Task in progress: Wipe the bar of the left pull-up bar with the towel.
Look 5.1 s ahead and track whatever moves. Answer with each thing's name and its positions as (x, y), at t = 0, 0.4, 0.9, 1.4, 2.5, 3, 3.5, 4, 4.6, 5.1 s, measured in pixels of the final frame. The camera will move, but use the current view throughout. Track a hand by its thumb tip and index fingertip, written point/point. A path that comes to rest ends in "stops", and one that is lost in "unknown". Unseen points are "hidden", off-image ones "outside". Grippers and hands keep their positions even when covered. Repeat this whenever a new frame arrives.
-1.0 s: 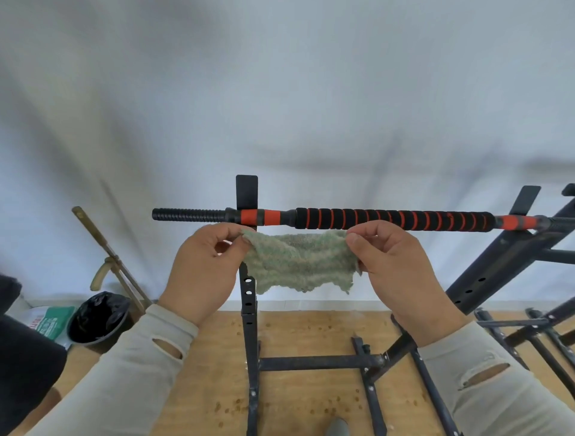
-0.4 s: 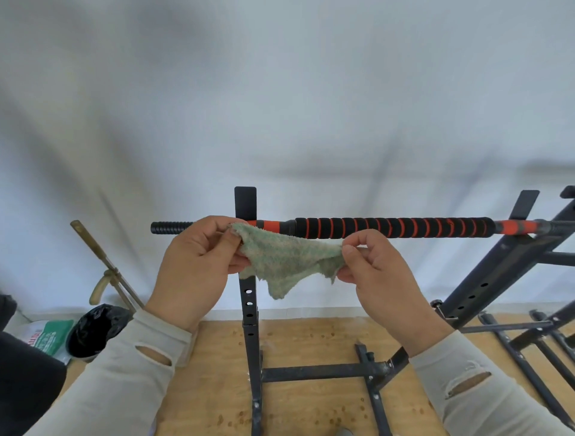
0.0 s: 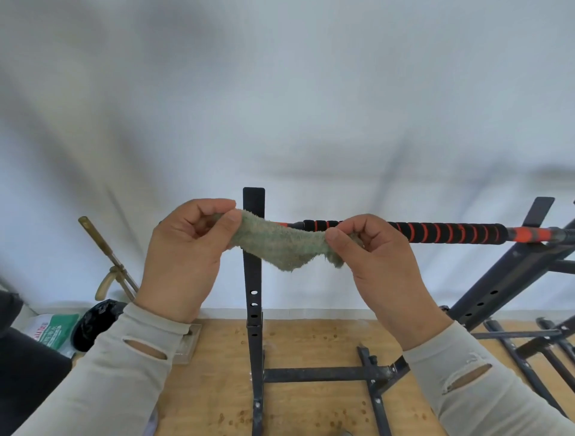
small green towel: (283, 244) (276, 244) (266, 238) (279, 270) (257, 246) (184, 196) (198, 236) (200, 236) (195, 236) (202, 240)
left hand: (231, 213)/(236, 204) (228, 220)/(227, 192) (228, 218)/(229, 188) (223, 242)/(225, 219) (204, 233)/(202, 199) (146, 175)/(141, 147) (170, 218)/(172, 197) (174, 226)/(175, 214) (161, 221)/(167, 221) (173, 225)/(182, 216)
right hand: (331, 232)/(333, 237) (326, 237)/(320, 216) (322, 230)/(323, 225) (325, 252)/(319, 233) (304, 231)/(300, 205) (211, 174)/(217, 150) (236, 212)/(235, 218) (237, 216)/(236, 217) (224, 221)/(229, 228) (233, 219)/(234, 229)

